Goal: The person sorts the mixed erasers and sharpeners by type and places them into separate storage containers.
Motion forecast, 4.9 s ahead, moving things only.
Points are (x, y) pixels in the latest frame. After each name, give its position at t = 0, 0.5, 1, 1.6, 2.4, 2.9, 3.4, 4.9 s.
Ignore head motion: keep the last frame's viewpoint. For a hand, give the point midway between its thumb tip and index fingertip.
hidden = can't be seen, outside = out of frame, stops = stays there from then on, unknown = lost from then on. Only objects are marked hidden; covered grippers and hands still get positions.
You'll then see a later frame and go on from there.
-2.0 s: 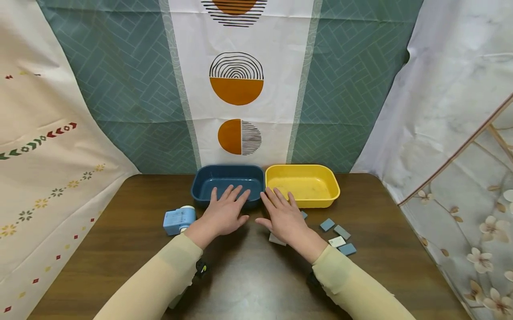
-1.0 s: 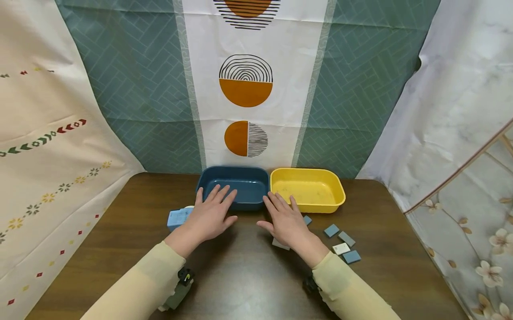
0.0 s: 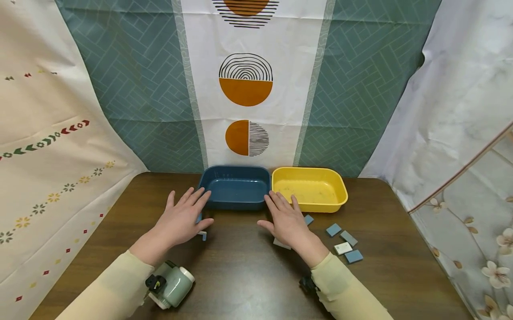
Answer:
light blue crank pencil sharpener: (198, 221) (198, 221) (198, 221) (198, 221) (193, 220) (194, 220) (197, 222) (220, 202)
left hand: (208, 207) (196, 213) (186, 218) (178, 221) (175, 221) (177, 223) (179, 223) (194, 201)

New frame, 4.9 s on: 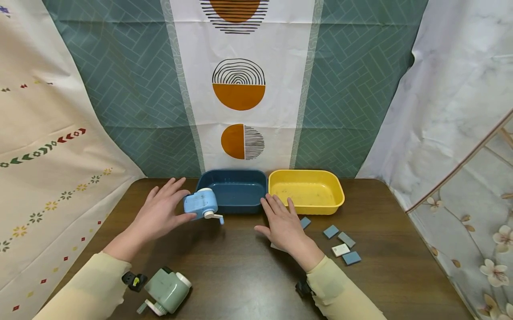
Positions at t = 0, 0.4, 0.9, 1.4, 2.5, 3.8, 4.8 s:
light blue crank pencil sharpener: (200, 204) (204, 195) (209, 187) (213, 182) (220, 184) (219, 190) (217, 191)
left hand: (189, 206) (193, 197) (199, 189) (203, 183) (210, 184) stops

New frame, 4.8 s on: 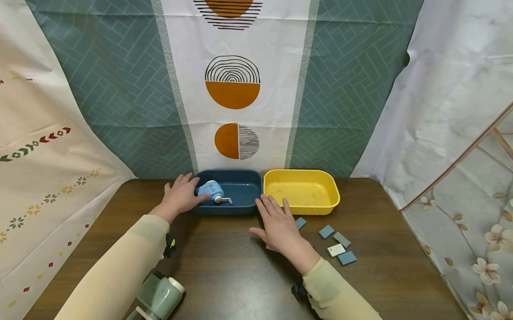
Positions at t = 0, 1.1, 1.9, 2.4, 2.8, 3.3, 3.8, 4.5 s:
left hand: (201, 187) (191, 192) (184, 219) (183, 245) (180, 261) (180, 260) (178, 271) (188, 249)

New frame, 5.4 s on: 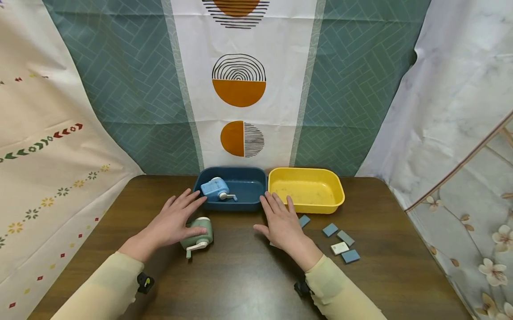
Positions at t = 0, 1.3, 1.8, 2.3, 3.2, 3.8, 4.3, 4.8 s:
green crank pencil sharpener: (197, 233) (196, 233) (196, 235) (202, 228) (215, 210) (221, 197) (227, 190) (232, 183)
left hand: (203, 215) (189, 233) (190, 235) (196, 228) (208, 211) (214, 199) (220, 192) (225, 185)

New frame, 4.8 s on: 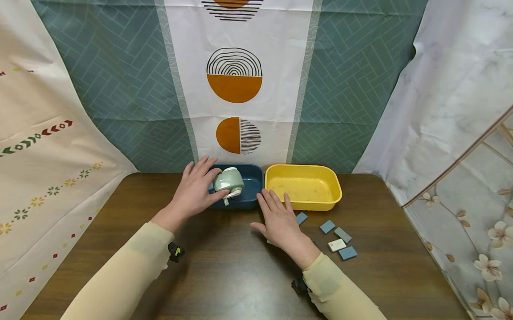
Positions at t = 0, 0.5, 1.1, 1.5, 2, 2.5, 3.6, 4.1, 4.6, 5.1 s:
dark blue plastic tub: (228, 187) (228, 187) (223, 186) (221, 186) (216, 187) stops
yellow plastic tub: (303, 187) (303, 187) (299, 183) (297, 184) (293, 187) stops
left hand: (221, 183) (224, 179) (226, 179) (225, 179) (228, 180) (223, 181) (233, 183) (251, 200) (256, 209) (259, 208)
right hand: (252, 209) (252, 209) (249, 212) (247, 210) (241, 212) (239, 214) (270, 213) (288, 212) (309, 206) (311, 208)

